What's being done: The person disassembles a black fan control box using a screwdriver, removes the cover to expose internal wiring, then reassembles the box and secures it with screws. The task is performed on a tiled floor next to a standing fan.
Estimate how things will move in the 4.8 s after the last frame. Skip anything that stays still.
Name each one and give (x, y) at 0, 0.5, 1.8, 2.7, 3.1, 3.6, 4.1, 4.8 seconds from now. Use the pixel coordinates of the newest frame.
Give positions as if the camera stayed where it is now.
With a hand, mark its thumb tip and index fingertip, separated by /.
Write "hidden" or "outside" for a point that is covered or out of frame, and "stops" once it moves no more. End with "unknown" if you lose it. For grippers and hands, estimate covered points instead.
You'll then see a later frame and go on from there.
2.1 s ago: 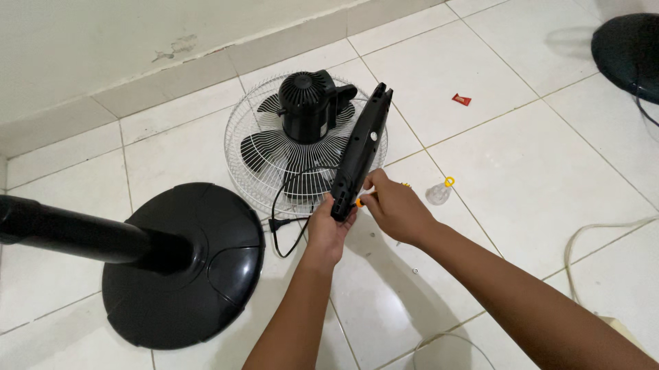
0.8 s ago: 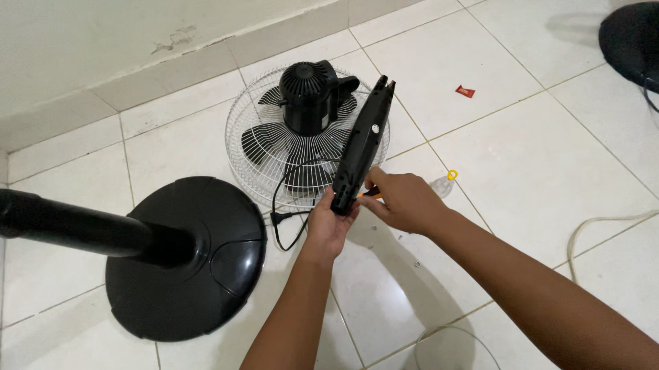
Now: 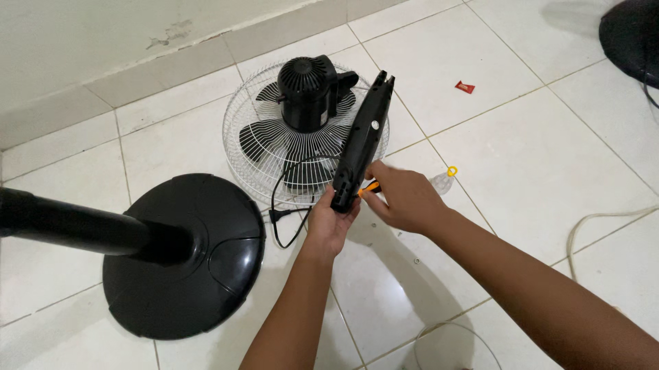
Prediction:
orange and black screwdriver: (372, 188) (373, 186) (371, 181) (362, 187) (368, 179) (360, 188) (366, 186) (390, 241)
left hand: (327, 187)/(344, 186) (325, 186)/(345, 187) (331, 191)/(349, 187) (333, 190)/(349, 188) (335, 190)/(352, 187) (336, 192)/(353, 188) (336, 193)/(350, 189) (340, 189)/(349, 184)
right hand: (370, 196)/(373, 179) (381, 192)/(376, 179) (372, 180)/(375, 179) (365, 189)/(371, 178) (368, 178)/(368, 170) (360, 188)/(366, 176) (369, 184)/(373, 181) (399, 248)/(396, 239)

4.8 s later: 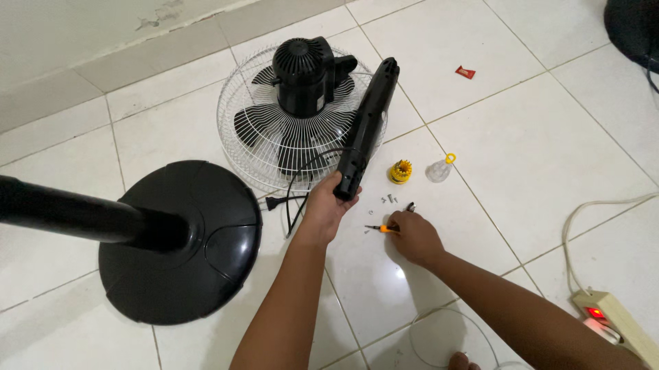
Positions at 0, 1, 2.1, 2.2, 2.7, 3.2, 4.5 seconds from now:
orange and black screwdriver: (387, 228) (376, 238) stops
black control box rear housing: (368, 129) (388, 136) (386, 133) (384, 133) (382, 141) (380, 142) (365, 135)
black control box cover with colored buttons: (358, 127) (375, 138) (371, 134) (371, 135) (367, 134) (366, 131) (352, 133)
left hand: (337, 175)/(346, 170) (379, 200)/(362, 171) (361, 196)/(348, 171) (364, 195)/(350, 168) (345, 182)/(344, 171) (345, 186)/(343, 171) (329, 159)/(351, 149)
right hand: (396, 236)/(393, 227) (383, 180)/(371, 175) (375, 178)/(361, 173) (374, 179)/(359, 172) (390, 187)/(375, 193) (391, 161)/(371, 168) (410, 121)/(388, 129)

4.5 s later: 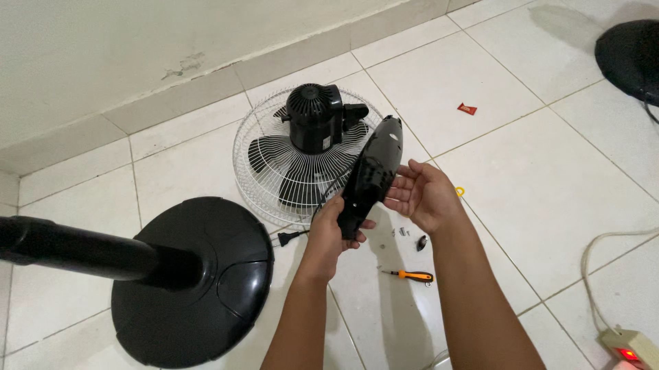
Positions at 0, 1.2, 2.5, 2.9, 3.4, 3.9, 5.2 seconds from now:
black control box rear housing: (371, 177) (342, 160) (338, 152) (341, 154) (348, 164) (350, 164) (354, 165)
black control box cover with colored buttons: (358, 175) (361, 177) (391, 179) (402, 170) (409, 167) stops
left hand: (338, 200)/(358, 189) (335, 204)/(345, 220) (319, 200)/(321, 198) (323, 205)/(321, 200) (333, 216)/(312, 191) (352, 220)/(351, 214) (353, 221)/(350, 217)
right hand: (412, 162)/(392, 170) (356, 171)/(364, 164) (384, 198)/(385, 175) (378, 201)/(384, 169) (398, 190)/(377, 173) (412, 184)/(383, 173) (430, 172)/(380, 166)

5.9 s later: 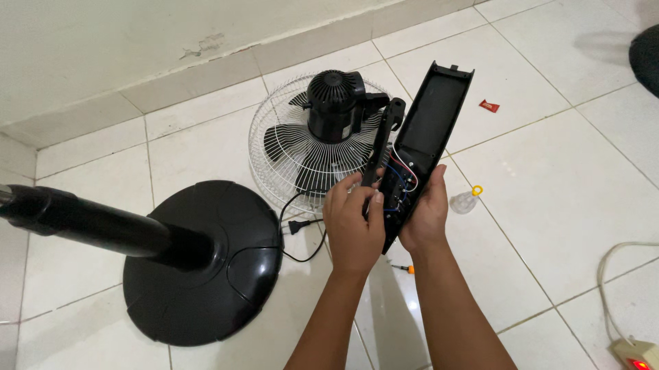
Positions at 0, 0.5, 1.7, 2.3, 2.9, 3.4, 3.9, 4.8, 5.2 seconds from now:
black control box rear housing: (379, 152) hidden hidden (387, 196) (377, 201) (359, 207) (355, 207) (357, 193) (359, 192)
black control box cover with colored buttons: (422, 152) (404, 143) (396, 155) (435, 199) (426, 229) (405, 223) (407, 215) (406, 214) (397, 216)
left hand: (379, 195)/(374, 193) (397, 192)/(378, 192) (374, 192)/(371, 181) (381, 189)/(370, 188) (371, 199)/(369, 199) (346, 201)/(355, 203) (340, 196)/(360, 202) (346, 186)/(362, 184) (350, 192)/(357, 179)
right hand: (447, 165)/(396, 159) (430, 168)/(385, 165) (424, 170)/(385, 169) (463, 194)/(410, 194) (453, 216)/(405, 219) (428, 206)/(389, 213) (430, 201)/(389, 202) (418, 213)/(384, 217) (412, 212)/(378, 217)

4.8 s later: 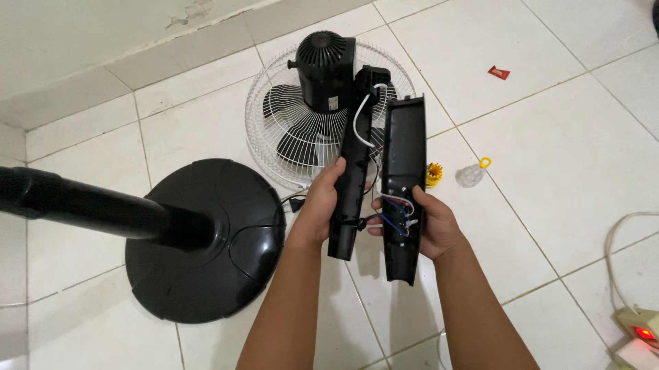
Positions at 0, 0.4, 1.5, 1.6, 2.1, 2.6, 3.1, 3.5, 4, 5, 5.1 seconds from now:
black control box cover with colored buttons: (405, 187) (396, 189) (404, 189) (404, 187) (400, 186) (403, 186) (404, 183) (420, 181) (406, 196) (401, 192) (400, 192)
left hand: (341, 160)/(359, 157) (346, 166)/(354, 152) (338, 163)/(361, 170) (339, 163)/(364, 172) (337, 162)/(366, 179) (346, 160)/(365, 160) (349, 159)/(367, 162) (344, 161)/(361, 160) (342, 161)/(363, 163) (357, 166)/(359, 155) (356, 166)/(360, 155)
right hand: (418, 185)/(383, 191) (411, 185)/(377, 191) (419, 177)/(382, 174) (420, 176)/(383, 174) (416, 175)/(378, 178) (431, 167)/(386, 180) (430, 165)/(393, 170) (447, 169)/(409, 172) (429, 177)/(392, 183) (425, 171)/(390, 175) (424, 171)/(389, 176)

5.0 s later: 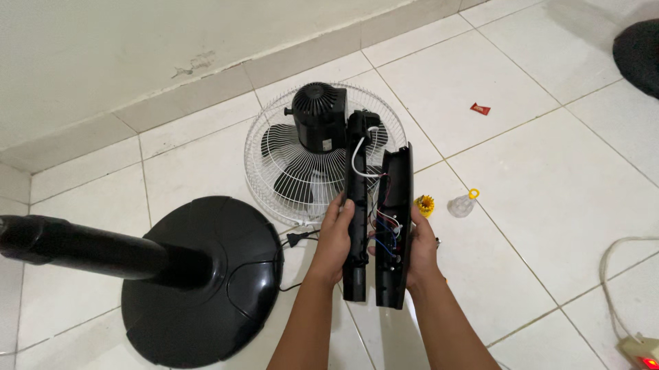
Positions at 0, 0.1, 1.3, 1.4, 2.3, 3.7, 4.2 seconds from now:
black control box rear housing: (356, 208) (356, 208) (362, 211) (362, 211) (365, 210) stops
left hand: (350, 203)/(352, 191) (349, 203)/(353, 191) (355, 206)/(358, 195) (355, 208)/(359, 194) (374, 214)/(357, 195) (365, 211)/(360, 197) (362, 209)/(357, 196)
right hand: (415, 206)/(382, 210) (414, 206)/(381, 211) (413, 209)/(380, 216) (412, 210)/(380, 213) (392, 209)/(368, 209) stops

